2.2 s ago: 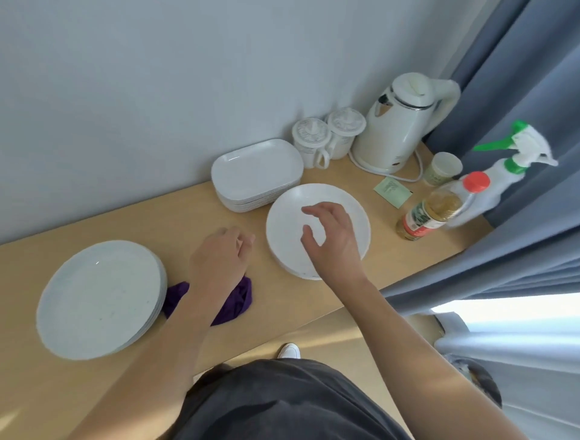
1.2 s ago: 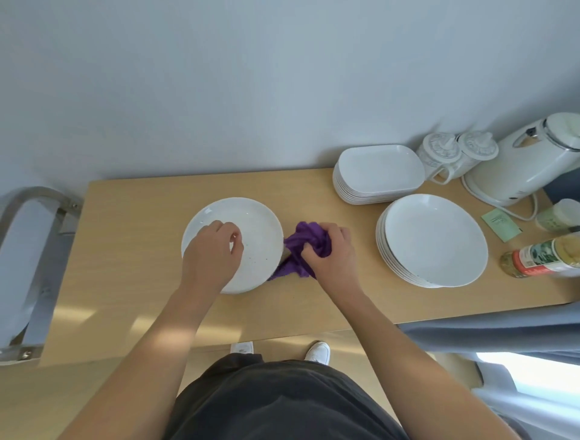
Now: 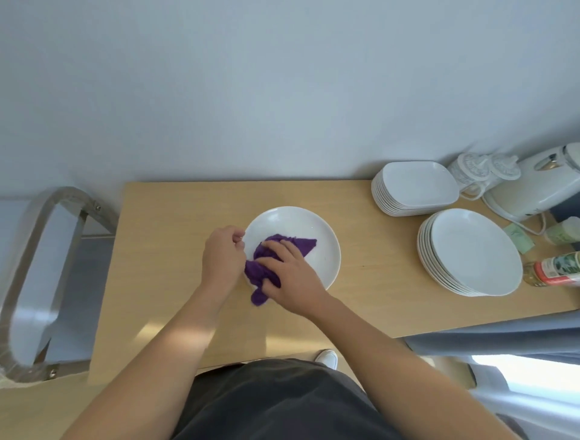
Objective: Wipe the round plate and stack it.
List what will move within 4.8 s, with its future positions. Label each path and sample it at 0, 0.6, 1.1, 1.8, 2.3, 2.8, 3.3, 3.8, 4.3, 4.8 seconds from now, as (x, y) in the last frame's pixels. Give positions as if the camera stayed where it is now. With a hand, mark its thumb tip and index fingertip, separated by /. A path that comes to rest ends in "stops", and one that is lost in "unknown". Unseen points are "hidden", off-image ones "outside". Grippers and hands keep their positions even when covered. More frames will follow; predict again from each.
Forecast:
purple cloth: (275, 257) (330, 254) (279, 238) (316, 238) (276, 300) (284, 258) (317, 284) (352, 271) (353, 280) (363, 246)
round white plate: (293, 250) (293, 250) (293, 250) (293, 250) (293, 250) (293, 250) (293, 250) (293, 250) (289, 252) (327, 227)
left hand: (234, 242)/(241, 234) (234, 243)/(241, 233) (235, 242)/(245, 238) (234, 243)/(241, 237) (232, 244)/(239, 236) (234, 243)/(241, 235) (234, 243)/(241, 236) (258, 246)/(259, 230) (326, 282)/(322, 280) (329, 231)/(317, 253)
right hand: (264, 281)/(259, 266) (324, 270)/(321, 257) (258, 254)/(253, 232) (306, 254)/(302, 236) (273, 300)/(279, 295) (270, 274)/(266, 254) (306, 299)/(306, 285) (358, 265)/(356, 255) (367, 273)/(364, 261) (382, 242)/(384, 222)

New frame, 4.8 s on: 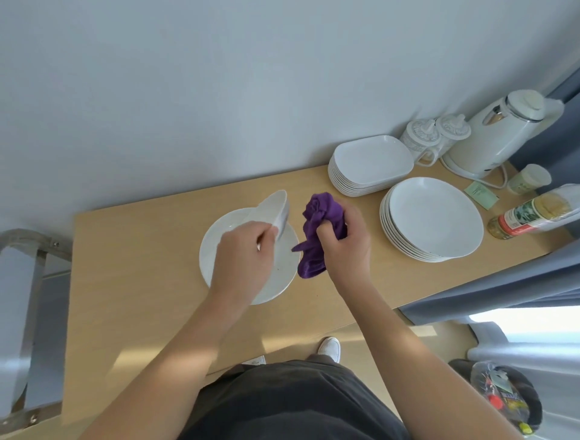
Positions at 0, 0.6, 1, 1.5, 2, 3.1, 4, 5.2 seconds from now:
purple cloth: (317, 233) (269, 198) (241, 252) (268, 213) (332, 260) (332, 260) (332, 260) (324, 257)
round white plate: (270, 222) (238, 246) (229, 224) (228, 230) (304, 218) (448, 216) (443, 214) (438, 215)
left hand: (269, 227)/(261, 251) (224, 207)/(222, 237) (205, 196)/(211, 224) (220, 192)/(220, 221) (295, 196)/(276, 223) (390, 207)/(374, 227) (398, 202)/(393, 218) (291, 236)/(291, 236)
right hand: (324, 227)/(319, 208) (255, 175)/(253, 183) (219, 269)/(213, 242) (262, 210)/(267, 185) (337, 230)/(343, 217) (512, 222)/(499, 207) (488, 232)/(492, 237) (325, 278)/(319, 239)

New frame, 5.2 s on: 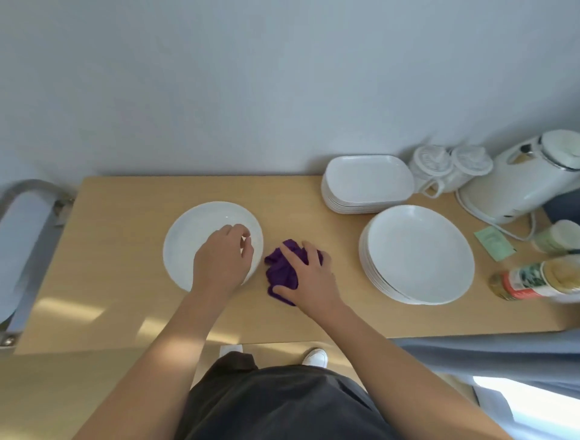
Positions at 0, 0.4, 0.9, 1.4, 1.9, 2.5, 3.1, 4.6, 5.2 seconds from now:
purple cloth: (286, 268) (278, 248) (229, 256) (199, 256) (223, 224) (259, 248) (207, 260) (249, 272) (256, 255)
left hand: (244, 238)/(246, 238) (186, 238)/(189, 231) (162, 244)/(167, 249) (162, 241)/(167, 239) (159, 241)/(166, 239) (161, 240)/(166, 237) (161, 240)/(165, 237) (214, 287)/(215, 288) (200, 286)/(220, 276)
right hand: (276, 288)/(283, 247) (277, 251)/(276, 230) (235, 260)/(229, 234) (176, 268)/(183, 255) (203, 228)/(206, 219) (249, 266)/(237, 253) (186, 267)/(178, 257) (242, 276)/(237, 256) (249, 258)/(246, 236)

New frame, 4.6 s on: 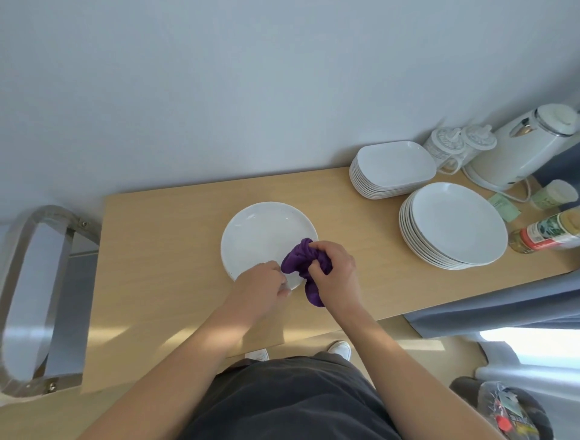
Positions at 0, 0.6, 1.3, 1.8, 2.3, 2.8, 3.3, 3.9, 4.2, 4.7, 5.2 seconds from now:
purple cloth: (307, 266) (318, 247) (277, 214) (283, 201) (274, 233) (315, 222) (366, 256) stops
round white plate: (269, 247) (271, 243) (271, 214) (255, 225) (261, 230) (279, 226) (360, 200) (435, 213) (467, 220) (477, 220) (460, 221)
left hand: (286, 284)/(281, 286) (276, 284)/(288, 272) (260, 198)/(268, 212) (246, 206)/(260, 210) (254, 206)/(265, 217) (262, 199)/(265, 218) (341, 195)/(334, 216) (418, 210)/(389, 210) (415, 217)/(402, 236) (428, 214)/(419, 228) (418, 214)/(411, 227)
right hand: (317, 267)/(308, 249) (331, 247)/(324, 227) (289, 215)/(283, 188) (290, 198)/(278, 175) (280, 225)/(266, 206) (325, 208)/(315, 187) (388, 191)/(379, 193) (485, 219)/(478, 229) (534, 230)/(514, 235) (527, 241)/(537, 249) (507, 237)/(503, 236)

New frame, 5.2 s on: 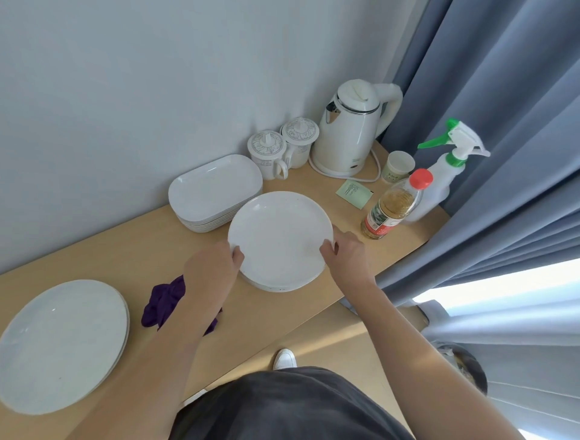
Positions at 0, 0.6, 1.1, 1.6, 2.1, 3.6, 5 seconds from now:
purple cloth: (169, 303) (169, 303) (160, 316) (89, 310) (77, 323) (91, 374) (98, 371)
left hand: (233, 245)/(223, 265) (209, 266)/(197, 274) (92, 335)/(89, 334) outside outside outside (28, 359)/(39, 342)
right hand: (329, 242)/(326, 242) (258, 246)/(255, 227) (153, 335)/(153, 292) (84, 317)/(74, 302) (78, 334)/(71, 297) (77, 392)/(84, 358) (67, 358)/(54, 365)

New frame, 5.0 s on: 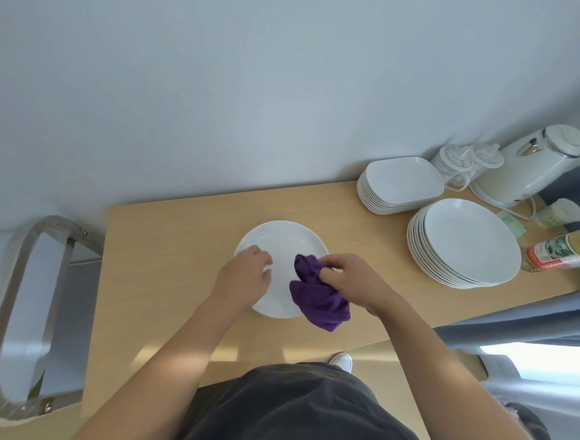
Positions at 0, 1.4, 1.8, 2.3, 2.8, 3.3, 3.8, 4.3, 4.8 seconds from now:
purple cloth: (317, 295) (325, 245) (314, 230) (281, 270) (337, 227) (388, 251) stops
round white plate: (282, 268) (291, 238) (286, 240) (283, 229) (305, 229) (375, 221) (469, 229) (488, 239) (471, 239)
left hand: (268, 265)/(269, 256) (291, 228)/(305, 232) (285, 228)/(284, 245) (273, 214)/(288, 217) (294, 223)/(292, 243) (392, 242)/(391, 254) (435, 216)/(425, 210) (446, 235)/(442, 250) (435, 233)/(434, 247)
right hand: (323, 274)/(310, 276) (331, 252)/(330, 228) (322, 213)/(311, 200) (284, 273)/(280, 251) (345, 230)/(336, 224) (423, 200)/(416, 211) (536, 237)/(523, 223) (550, 256)/(547, 238) (524, 254)/(516, 237)

